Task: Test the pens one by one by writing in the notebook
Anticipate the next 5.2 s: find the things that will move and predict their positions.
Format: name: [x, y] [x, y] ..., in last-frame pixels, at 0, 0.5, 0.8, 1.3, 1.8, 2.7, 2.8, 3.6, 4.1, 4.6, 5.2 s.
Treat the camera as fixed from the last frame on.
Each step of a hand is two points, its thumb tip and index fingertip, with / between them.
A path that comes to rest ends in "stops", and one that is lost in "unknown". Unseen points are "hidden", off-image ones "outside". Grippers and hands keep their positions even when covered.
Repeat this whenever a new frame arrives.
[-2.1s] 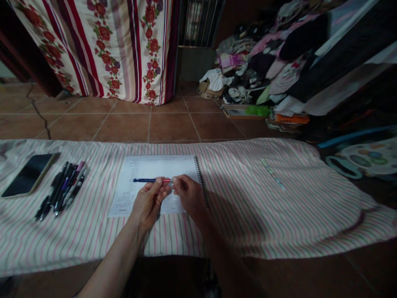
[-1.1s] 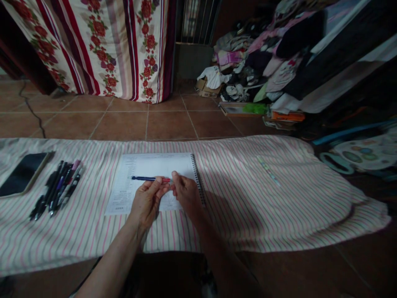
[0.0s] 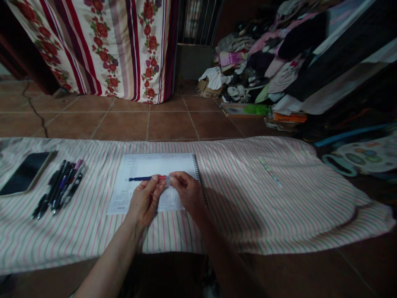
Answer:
right hand: [172, 178]/[170, 177] [174, 174]/[176, 187] [174, 174]/[172, 184] [171, 180]/[168, 177] [171, 177]/[171, 183] [171, 180]/[168, 177] [171, 180]/[168, 177] [173, 176]/[171, 186] [171, 179]/[168, 178] stops

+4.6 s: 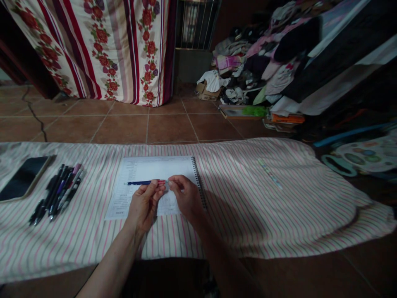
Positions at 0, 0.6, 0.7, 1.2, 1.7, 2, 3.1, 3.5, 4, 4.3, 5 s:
blue pen with red grip: [147, 183] [146, 181] [145, 181] [147, 182] [145, 182] [140, 181] [133, 181] [142, 180] [153, 181] stops
left hand: [156, 183]/[157, 183] [156, 182]/[157, 182] [155, 182]/[156, 182] [154, 183]/[156, 183] [155, 183]/[157, 182] [150, 181]/[151, 181] [148, 178]/[147, 181] [153, 180]/[153, 182] [161, 181]/[162, 182] [163, 181]/[163, 183] [160, 181]/[162, 181]
right hand: [171, 182]/[168, 182] [171, 180]/[168, 180] [171, 182]/[168, 176] [170, 182]/[167, 180] [170, 182]/[167, 182] [165, 180]/[162, 179] [158, 179]/[157, 184] [167, 180]/[163, 176] [175, 182]/[171, 181] [175, 182]/[172, 182] [174, 182]/[170, 179]

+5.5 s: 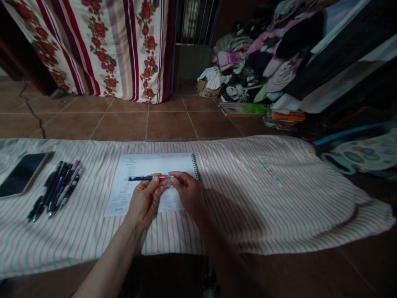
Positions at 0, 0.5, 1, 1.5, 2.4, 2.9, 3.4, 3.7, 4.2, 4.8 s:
blue pen with red grip: [148, 178] [144, 178] [149, 179] [148, 177] [150, 177] [148, 177] [147, 176] [145, 176] [150, 176] [189, 157]
left hand: [158, 178]/[160, 176] [160, 178]/[158, 177] [156, 179]/[157, 179] [162, 175]/[160, 176] [165, 173]/[164, 176] [160, 176]/[159, 178] [155, 175]/[156, 177] [153, 176]/[155, 176] [165, 177]/[163, 180] [171, 190]/[176, 185]
right hand: [172, 179]/[169, 175] [170, 179]/[167, 178] [170, 179]/[166, 177] [173, 175]/[170, 178] [174, 174]/[171, 176] [171, 176]/[170, 177] [168, 178]/[166, 175] [169, 178]/[168, 171] [167, 179]/[164, 173] [183, 167]/[183, 164]

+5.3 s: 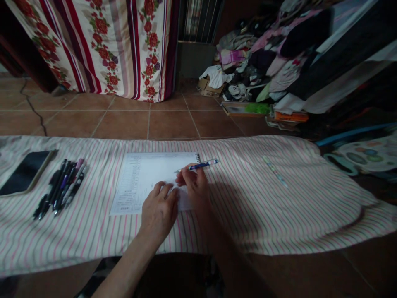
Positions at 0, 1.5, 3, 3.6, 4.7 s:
blue pen with red grip: [197, 166] [187, 173] [204, 169] [184, 169] [177, 171]
left hand: [175, 197]/[180, 192] [168, 201]/[175, 196] [175, 187]/[178, 188] [169, 176]/[172, 172] [167, 175]/[167, 177]
right hand: [184, 168]/[185, 169] [173, 170]/[173, 169] [196, 166]/[190, 167] [180, 168]/[179, 167] [176, 168]/[175, 169]

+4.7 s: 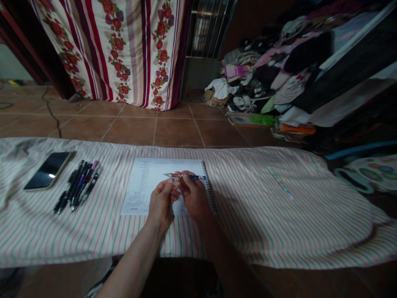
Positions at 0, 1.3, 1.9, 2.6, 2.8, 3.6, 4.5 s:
blue pen with red grip: [185, 176] [181, 180] [189, 184] [253, 177] [255, 175] [258, 185] [246, 184]
left hand: [176, 180]/[175, 181] [184, 196]/[185, 196] [193, 202]/[192, 210] [189, 199]/[191, 202] [192, 201]/[194, 204] [195, 205]/[195, 207] [195, 206]/[196, 211]
right hand: [185, 174]/[184, 174] [175, 178]/[172, 170] [186, 179]/[180, 171] [246, 176]/[242, 173] [247, 179]/[252, 175] [258, 190]/[258, 188] [245, 186]/[247, 188]

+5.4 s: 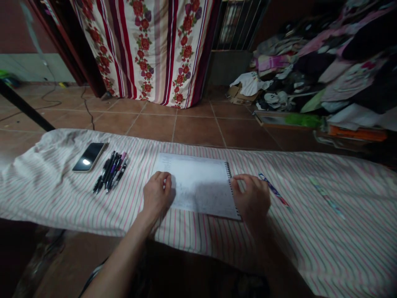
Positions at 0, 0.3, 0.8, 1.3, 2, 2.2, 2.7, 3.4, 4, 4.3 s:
white pen with red label: [120, 171] [120, 171] [120, 171] [116, 169] [173, 165] [185, 171] [182, 178] [186, 180] stops
left hand: [168, 177]/[171, 178] [125, 174]/[124, 171] [117, 179]/[116, 177] [114, 173]/[116, 172] [173, 180]/[175, 175] [190, 184]/[189, 181] [201, 180]/[193, 178] [204, 182]/[198, 177] stops
right hand: [234, 180]/[235, 180] [213, 181]/[213, 179] [211, 182]/[209, 179] [216, 181]/[213, 178] [207, 183]/[203, 180] [202, 182]/[196, 180] [201, 185]/[200, 179] [206, 180]/[204, 177] stops

